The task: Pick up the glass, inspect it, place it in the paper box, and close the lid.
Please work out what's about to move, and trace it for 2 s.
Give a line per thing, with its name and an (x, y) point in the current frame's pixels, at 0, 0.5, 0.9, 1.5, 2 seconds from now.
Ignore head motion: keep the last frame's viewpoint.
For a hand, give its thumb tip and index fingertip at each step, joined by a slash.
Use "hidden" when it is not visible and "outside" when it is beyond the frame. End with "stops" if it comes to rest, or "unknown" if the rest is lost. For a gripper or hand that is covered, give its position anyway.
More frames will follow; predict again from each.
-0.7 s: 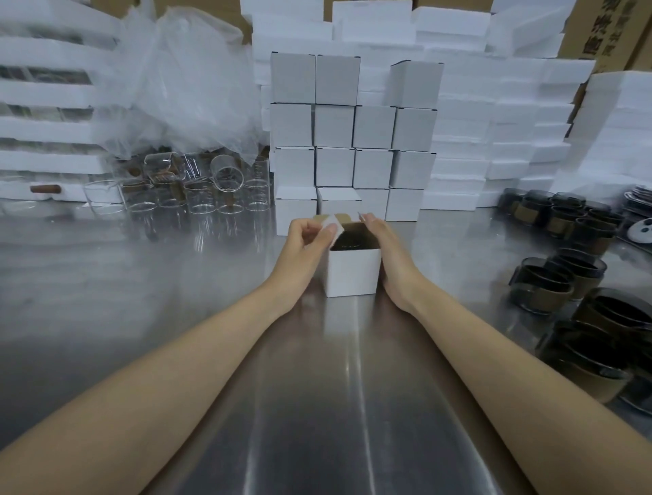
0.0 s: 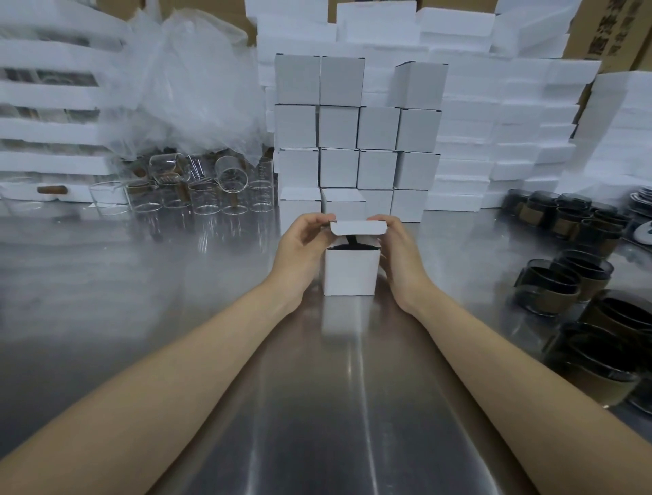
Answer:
left hand: (337, 230)/(335, 218) (336, 218)/(336, 217) (337, 227)/(341, 221) (333, 220)/(316, 211) (333, 236)/(320, 214)
right hand: (373, 223)/(367, 222) (347, 232)/(350, 225) (355, 228)/(340, 224) (357, 222)/(338, 212) (352, 237)/(333, 227)

